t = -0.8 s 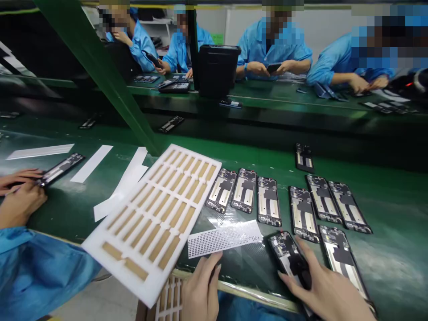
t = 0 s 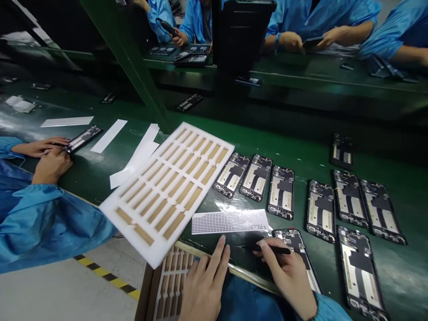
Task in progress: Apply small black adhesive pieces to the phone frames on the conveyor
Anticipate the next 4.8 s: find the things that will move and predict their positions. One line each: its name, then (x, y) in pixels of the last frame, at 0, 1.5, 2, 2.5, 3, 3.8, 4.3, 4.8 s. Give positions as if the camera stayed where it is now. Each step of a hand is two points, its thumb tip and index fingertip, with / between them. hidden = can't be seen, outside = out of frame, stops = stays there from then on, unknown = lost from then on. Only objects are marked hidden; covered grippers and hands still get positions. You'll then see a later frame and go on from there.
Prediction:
black tweezers: (269, 249) (283, 261) (254, 201) (250, 203) (257, 213) (265, 217) (227, 208) (224, 211)
small black plastic parts: hidden (236, 267) (233, 250) (230, 237) (227, 225) (233, 225) hidden hidden
left hand: (209, 271)/(228, 248) (243, 255)/(254, 252) (215, 233)/(224, 212) (215, 232)/(227, 212) (232, 221)/(240, 219) (236, 225)/(246, 222) (194, 243)/(202, 227) (191, 247)/(204, 222)
right hand: (261, 245)/(257, 247) (274, 251)/(261, 250) (255, 196)/(249, 203) (247, 198)/(243, 204) (257, 207)/(248, 215) (259, 214)/(251, 217) (223, 204)/(219, 209) (220, 209)/(217, 213)

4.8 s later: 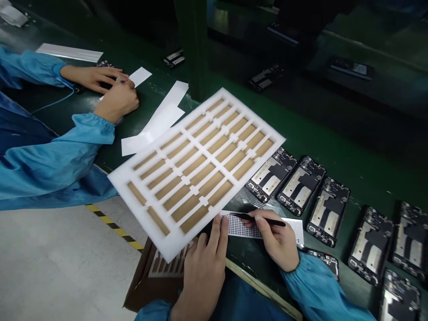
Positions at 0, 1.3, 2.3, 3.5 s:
black phone frame: (322, 265) (322, 265) (322, 265) (294, 270)
black tweezers: (259, 219) (402, 274) outside hidden
small black plastic parts: hidden hidden (312, 298) outside
left hand: (208, 244)/(226, 220) (232, 247)/(235, 219) (315, 307)/(311, 282) outside
right hand: (256, 216)/(248, 217) (395, 263)/(369, 252) outside outside

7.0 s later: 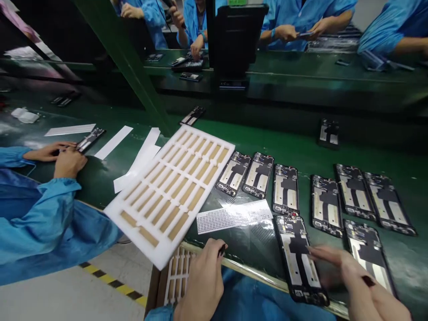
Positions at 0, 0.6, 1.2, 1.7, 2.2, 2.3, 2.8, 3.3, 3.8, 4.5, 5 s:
black tweezers: hidden (309, 253) (324, 284) (274, 254) (288, 262) (292, 264) (302, 270) (364, 247) (294, 224) (291, 228) (325, 241)
small black plastic parts: (221, 251) hidden hidden hidden (235, 257) (242, 260) (255, 268) (230, 260) hidden hidden (256, 242)
left hand: (216, 254)/(227, 245) (216, 275)/(239, 247) (216, 276)/(240, 248) (218, 276)/(240, 250) (240, 257)/(245, 244) (249, 258)/(254, 245) (262, 265)/(270, 255) (233, 252)/(241, 249) (236, 253)/(247, 233) (240, 255)/(257, 231) (257, 235)/(262, 237)

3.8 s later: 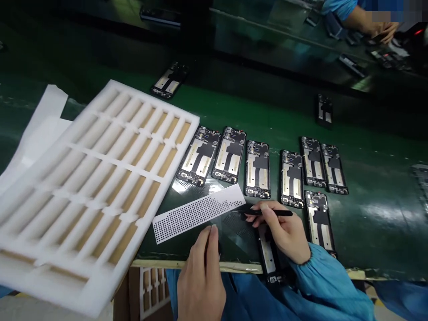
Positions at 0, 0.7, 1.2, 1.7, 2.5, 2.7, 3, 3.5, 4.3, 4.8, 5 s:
black tweezers: (266, 212) (264, 217) (303, 236) (296, 235) (292, 229) (265, 198) (205, 210) (195, 213) (188, 209) (297, 198) (291, 207)
small black plastic parts: hidden hidden (228, 244) (231, 243) (239, 242) (179, 247) hidden hidden hidden hidden (236, 236)
left hand: (206, 258)/(217, 231) (211, 255)/(228, 223) (229, 238)/(234, 233) unknown
right hand: (259, 207)/(249, 212) (256, 214)/(246, 215) (297, 222)/(278, 229) (298, 233)/(282, 234) (300, 216)/(284, 218) (263, 194)/(251, 199) (197, 211)/(188, 212) (190, 214)/(178, 214) (184, 211)/(170, 211) (298, 192)/(283, 188) (292, 201)/(277, 199)

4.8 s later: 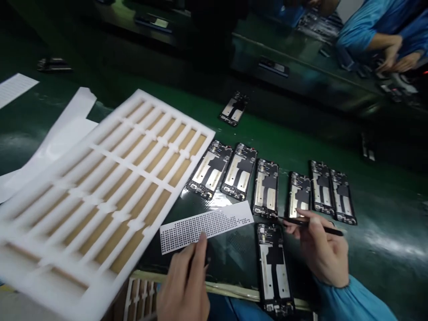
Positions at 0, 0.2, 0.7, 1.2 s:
black tweezers: (309, 225) (300, 232) (294, 234) hidden
small black plastic parts: hidden (244, 256) (243, 253) (270, 284)
left hand: (198, 264)/(205, 235) (231, 263)/(239, 233) (239, 260)/(240, 236) (277, 293)/(276, 272)
right hand: (310, 218)/(294, 211) (302, 226)/(286, 220) (293, 229)/(277, 225) unknown

